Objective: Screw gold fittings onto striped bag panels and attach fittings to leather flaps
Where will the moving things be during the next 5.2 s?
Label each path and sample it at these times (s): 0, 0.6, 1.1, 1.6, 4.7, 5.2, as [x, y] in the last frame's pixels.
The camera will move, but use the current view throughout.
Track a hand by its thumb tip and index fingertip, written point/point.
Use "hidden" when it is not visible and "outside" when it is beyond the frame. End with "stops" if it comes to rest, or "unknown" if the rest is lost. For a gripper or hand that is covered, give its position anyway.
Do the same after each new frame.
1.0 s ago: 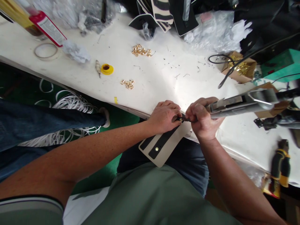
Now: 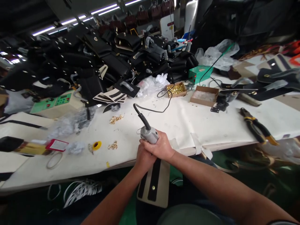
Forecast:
grey electric screwdriver: [150, 135] [169, 126] [180, 125] [176, 125] [181, 128] [181, 128]
black leather flap with striped back and wrapped handle: hidden [158, 177] [157, 177] [159, 178] [148, 187] [149, 187]
right hand: [141, 141]/[146, 141] [150, 136]/[158, 140] [151, 138]/[158, 139] [148, 140]/[154, 142] [151, 167]/[148, 159] [149, 169]/[151, 166]

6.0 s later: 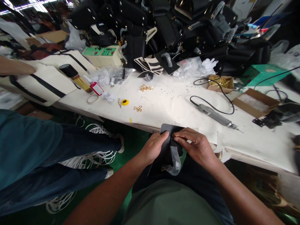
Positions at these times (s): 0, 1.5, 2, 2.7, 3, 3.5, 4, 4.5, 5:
black leather flap with striped back and wrapped handle: [167, 150] [177, 136] [168, 125] [170, 132] [169, 130] [171, 131] [182, 148] [189, 143] [187, 142]
left hand: [169, 132]/[174, 139] [174, 134]/[178, 135] [171, 133]/[169, 144] [172, 134]/[173, 141] [171, 134]/[170, 144] [170, 131]/[173, 130] [178, 140]/[181, 138] [183, 140]/[186, 138] [180, 137]/[181, 141]
right hand: [177, 138]/[173, 137] [193, 129]/[195, 125] [180, 149]/[181, 146] [181, 151]/[178, 149] [180, 149]/[178, 148] [189, 147]/[192, 135] [192, 147]/[184, 143] [193, 147]/[202, 138] [191, 146]/[194, 146]

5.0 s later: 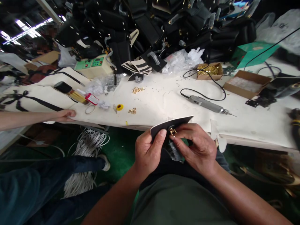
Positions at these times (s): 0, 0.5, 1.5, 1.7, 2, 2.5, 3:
black leather flap with striped back and wrapped handle: [170, 135] [169, 134] [166, 159] [166, 159] [166, 160] [165, 152] [168, 154]
left hand: [163, 132]/[167, 135] [165, 131]/[167, 138] [161, 124]/[164, 128] [161, 124]/[164, 128] [162, 125]/[165, 128] [161, 126]/[164, 132] [166, 128]/[166, 132]
right hand: [174, 138]/[174, 138] [172, 137]/[176, 131] [175, 126]/[172, 131] [174, 126]/[172, 131] [175, 127]/[172, 132] [174, 130]/[170, 131] [174, 130]/[172, 130]

